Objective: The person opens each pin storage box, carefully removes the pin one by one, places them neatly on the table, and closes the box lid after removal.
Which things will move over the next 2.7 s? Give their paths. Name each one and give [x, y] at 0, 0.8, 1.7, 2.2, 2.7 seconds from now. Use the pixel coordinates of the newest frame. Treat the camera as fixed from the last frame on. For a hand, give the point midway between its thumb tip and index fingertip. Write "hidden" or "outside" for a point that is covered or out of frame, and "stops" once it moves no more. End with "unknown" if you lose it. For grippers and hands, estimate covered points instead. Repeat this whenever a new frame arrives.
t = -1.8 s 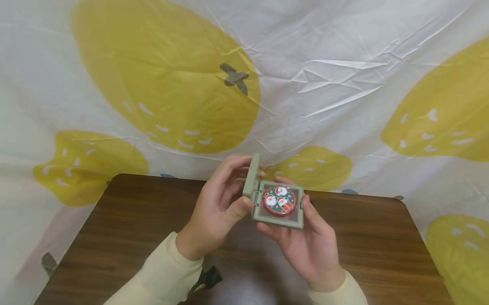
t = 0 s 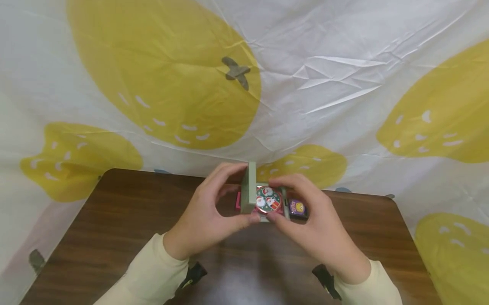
green pin storage box: [263, 201] [262, 200] [256, 198] [247, 198] [237, 200]
round green Christmas pin: [268, 201] [268, 203] [275, 200] [295, 200] [301, 208]
left hand: [252, 189] [253, 188] [252, 190] [236, 188] [225, 190]
right hand: [262, 196] [258, 202] [266, 198] [283, 197] [287, 201]

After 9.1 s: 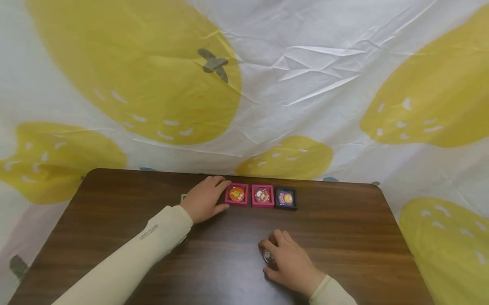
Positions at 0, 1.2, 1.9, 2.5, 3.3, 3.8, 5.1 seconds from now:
pink pin storage box: [237, 194] [238, 194] [214, 209] [210, 227] [227, 229] [227, 233] [231, 235]
round orange thumbs-up pin: [237, 194] [236, 194] [213, 209] [209, 227] [224, 229] [223, 233] [232, 234]
left hand: [227, 191] [235, 191] [215, 205] [212, 222] [226, 225] [233, 228] [231, 228]
right hand: [257, 249] [257, 251] [257, 250] [243, 224] [224, 218] [227, 219] [235, 222]

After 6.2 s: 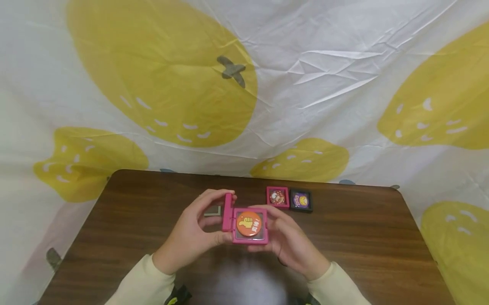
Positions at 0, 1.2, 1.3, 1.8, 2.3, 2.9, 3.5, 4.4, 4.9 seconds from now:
pink pin storage box: [246, 225] [245, 225] [245, 225] [245, 227] [243, 228] [229, 227] [224, 223] [224, 218] [227, 219]
round orange thumbs-up pin: [249, 224] [250, 225] [250, 225] [249, 226] [264, 222] [278, 227] [280, 228] [266, 250] [261, 257]
left hand: [233, 208] [235, 211] [235, 211] [238, 212] [233, 214] [218, 214] [212, 210] stops
right hand: [252, 211] [244, 224] [243, 224] [243, 224] [255, 213] [264, 223] [265, 223] [255, 245] [251, 252]

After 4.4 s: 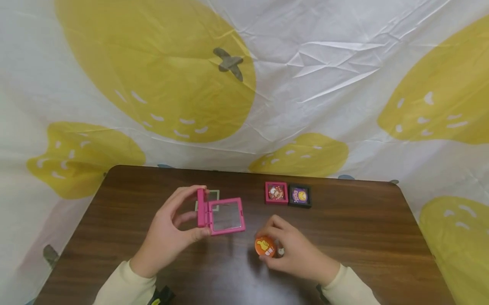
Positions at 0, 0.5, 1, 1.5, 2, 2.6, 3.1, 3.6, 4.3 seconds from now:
pink pin storage box: [222, 215] [225, 216] [227, 216] [230, 211] [233, 203] stops
round orange thumbs-up pin: [265, 247] [260, 253] [257, 259] [256, 260] stops
left hand: [209, 204] [212, 204] [215, 203] [218, 201] [222, 194] [226, 189] [227, 192] [235, 195] [241, 200]
right hand: [254, 241] [250, 248] [248, 253] stops

